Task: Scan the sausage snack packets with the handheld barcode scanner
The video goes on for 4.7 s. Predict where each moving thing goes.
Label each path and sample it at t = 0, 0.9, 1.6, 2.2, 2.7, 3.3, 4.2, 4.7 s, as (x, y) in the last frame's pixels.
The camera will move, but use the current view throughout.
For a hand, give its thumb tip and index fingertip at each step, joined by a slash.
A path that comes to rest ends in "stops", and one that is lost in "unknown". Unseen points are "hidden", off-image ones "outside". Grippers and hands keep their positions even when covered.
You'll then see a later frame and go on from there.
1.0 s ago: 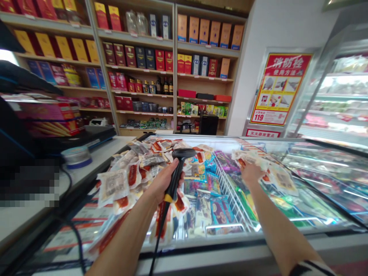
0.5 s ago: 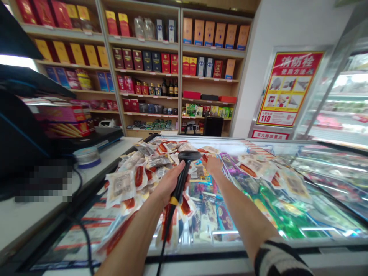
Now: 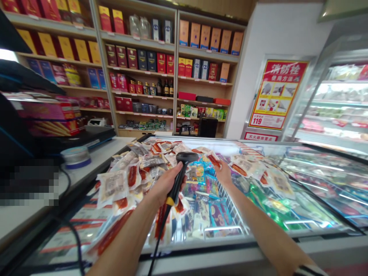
red sausage snack packet: (212, 159) (215, 160) (221, 161) (237, 169) (237, 169) (237, 169) (237, 169) hidden
white-backed snack packet: hidden hidden hidden hidden (208, 149) (212, 164) (211, 161) (241, 161)
left hand: (181, 164)/(187, 170) (184, 167)/(189, 175) (183, 166)/(189, 173) (177, 162)/(183, 168) (178, 162)/(185, 168) (183, 167)/(188, 176) (188, 168)/(193, 178) (177, 163)/(184, 168)
right hand: (216, 166)/(216, 162) (219, 167)/(219, 162) (223, 166)/(225, 162) (218, 154)/(221, 157) (221, 153)/(219, 154) (224, 158)/(224, 161) (223, 158)/(220, 161) (253, 157)/(255, 154)

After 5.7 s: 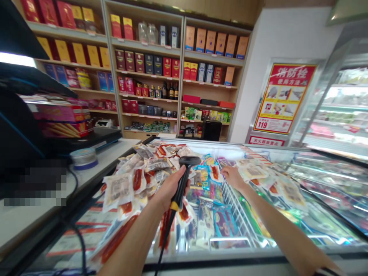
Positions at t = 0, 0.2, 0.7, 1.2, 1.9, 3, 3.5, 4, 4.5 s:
black and yellow barcode scanner: (185, 173) (186, 173) (191, 176) (193, 175) (184, 172) stops
small red sausage packet: (216, 172) (212, 171) (220, 169) (221, 167) (240, 169) (238, 174) stops
left hand: (185, 167)/(191, 173) (187, 168)/(193, 174) (191, 171)/(197, 180) (192, 172)/(196, 183) (184, 168)/(190, 174) (185, 169)/(190, 178) (183, 167)/(189, 173) (181, 166)/(189, 172) (184, 167)/(192, 173)
right hand: (224, 172)/(219, 173) (213, 172)/(218, 164) (219, 174)/(219, 166) (220, 171)/(221, 162) (241, 174)/(243, 172) (218, 167)/(220, 160) (215, 168)/(219, 159) (215, 170)/(221, 160) (216, 172)/(222, 161)

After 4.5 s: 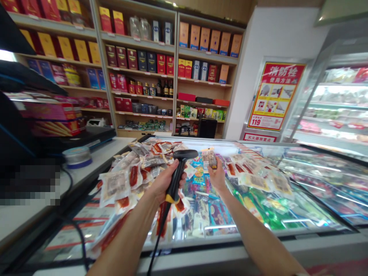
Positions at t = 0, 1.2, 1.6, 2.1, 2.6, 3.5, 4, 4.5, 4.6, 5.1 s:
small clear brown snack packet: (210, 159) (223, 167) (223, 167) hidden hidden hidden hidden hidden hidden hidden
red sausage snack packet: hidden (197, 175) (204, 166) (214, 163) (219, 165) (229, 168) stops
white-backed snack packet: hidden hidden hidden hidden (195, 164) (190, 164) (199, 169) (205, 162) (207, 160) (206, 158)
left hand: (178, 162)/(186, 167) (177, 161)/(182, 169) (177, 163)/(184, 169) (187, 162)/(194, 170) (179, 162)/(185, 169) (175, 161)/(180, 170) (174, 163)/(181, 173) (177, 165)/(187, 173) (177, 164)/(186, 173) (175, 162)/(185, 169)
right hand: (211, 167)/(216, 157) (196, 178)/(199, 171) (207, 172)/(205, 161) (214, 167)/(214, 158) (220, 169)/(221, 164) (193, 166)/(195, 163) (205, 167)/(206, 168) (210, 164)/(212, 166) stops

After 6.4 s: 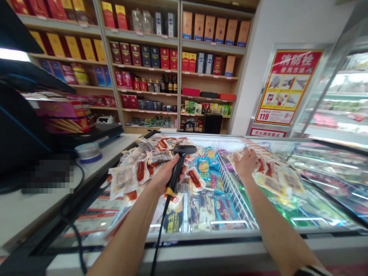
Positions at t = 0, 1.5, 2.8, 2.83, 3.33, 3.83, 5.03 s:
black and yellow barcode scanner: (179, 160) (187, 163) (176, 160) (176, 159) (181, 161) (185, 164) (188, 165)
red sausage snack packet: (195, 179) (220, 157) (232, 161) (232, 161) hidden hidden hidden
large white-backed snack packet: hidden hidden (192, 154) (192, 154) (207, 162) (218, 156) (223, 153)
left hand: (179, 156)/(182, 166) (186, 161)/(189, 171) (176, 156)/(182, 164) (177, 156)/(182, 164) (181, 157)/(186, 166) (185, 160)/(188, 169) (188, 162)/(189, 172)
right hand: (234, 156)/(241, 150) (215, 162)/(219, 151) (201, 151)/(205, 156) (199, 151)/(202, 155) (213, 163)/(215, 169) (217, 157)/(219, 154) (228, 153)/(230, 149)

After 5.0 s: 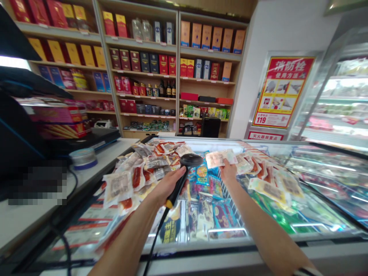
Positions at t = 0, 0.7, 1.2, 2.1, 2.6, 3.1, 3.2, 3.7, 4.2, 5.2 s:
black and yellow barcode scanner: (185, 170) (183, 169) (169, 163) (174, 167) (181, 171) (180, 169) (179, 169) (173, 166) (170, 168) (180, 173)
large white-backed snack packet: (220, 158) (230, 163) (237, 166) (237, 166) (237, 166) (237, 166) (237, 166) hidden hidden hidden
white-backed snack packet: hidden hidden (186, 157) (197, 166) (205, 165) (208, 164) (208, 163) (233, 163) (231, 166) (231, 166)
small clear brown snack packet: (180, 192) (180, 192) (180, 192) (180, 192) (180, 192) (180, 192) (180, 192) (180, 192) (179, 190) (210, 159)
left hand: (185, 168)/(186, 178) (182, 166)/(185, 176) (170, 159)/(173, 171) (174, 162)/(177, 172) (181, 165)/(184, 176) (177, 164)/(186, 174) (177, 164)/(185, 173) (171, 161)/(177, 169) (169, 163)/(174, 171) (178, 168)/(185, 176)

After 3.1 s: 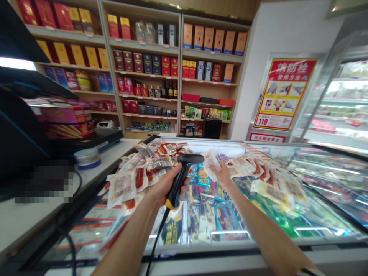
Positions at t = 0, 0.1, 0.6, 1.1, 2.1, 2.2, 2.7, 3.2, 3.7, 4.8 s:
black and yellow barcode scanner: (183, 170) (183, 170) (176, 167) (173, 169) (183, 174) (183, 174) (168, 169) (170, 170) (174, 171) (176, 172)
white-backed snack packet: (211, 165) (211, 164) (236, 164) (234, 168) (234, 168) (234, 168) hidden hidden hidden hidden
small clear brown snack packet: (186, 195) (186, 195) (186, 195) (182, 192) (213, 160) (213, 161) (222, 164) (220, 170) (220, 170) hidden
red sausage snack packet: hidden hidden hidden hidden hidden hidden (179, 180) (179, 178) (200, 170) (230, 160)
left hand: (181, 165)/(189, 175) (180, 165)/(188, 174) (174, 162)/(180, 170) (173, 164)/(177, 172) (181, 169)/(188, 177) (180, 168)/(186, 176) (167, 163)/(173, 172) (168, 164)/(174, 175) (171, 166)/(177, 176) (176, 168)/(180, 176)
right hand: (211, 167)/(212, 166) (212, 167)/(213, 166) (236, 165)/(242, 162) (187, 198)/(185, 184) (213, 170)/(219, 166) (214, 170)/(220, 166) (219, 163)/(223, 161) (179, 174)/(185, 167) (198, 168)/(198, 164) (223, 166)/(225, 164)

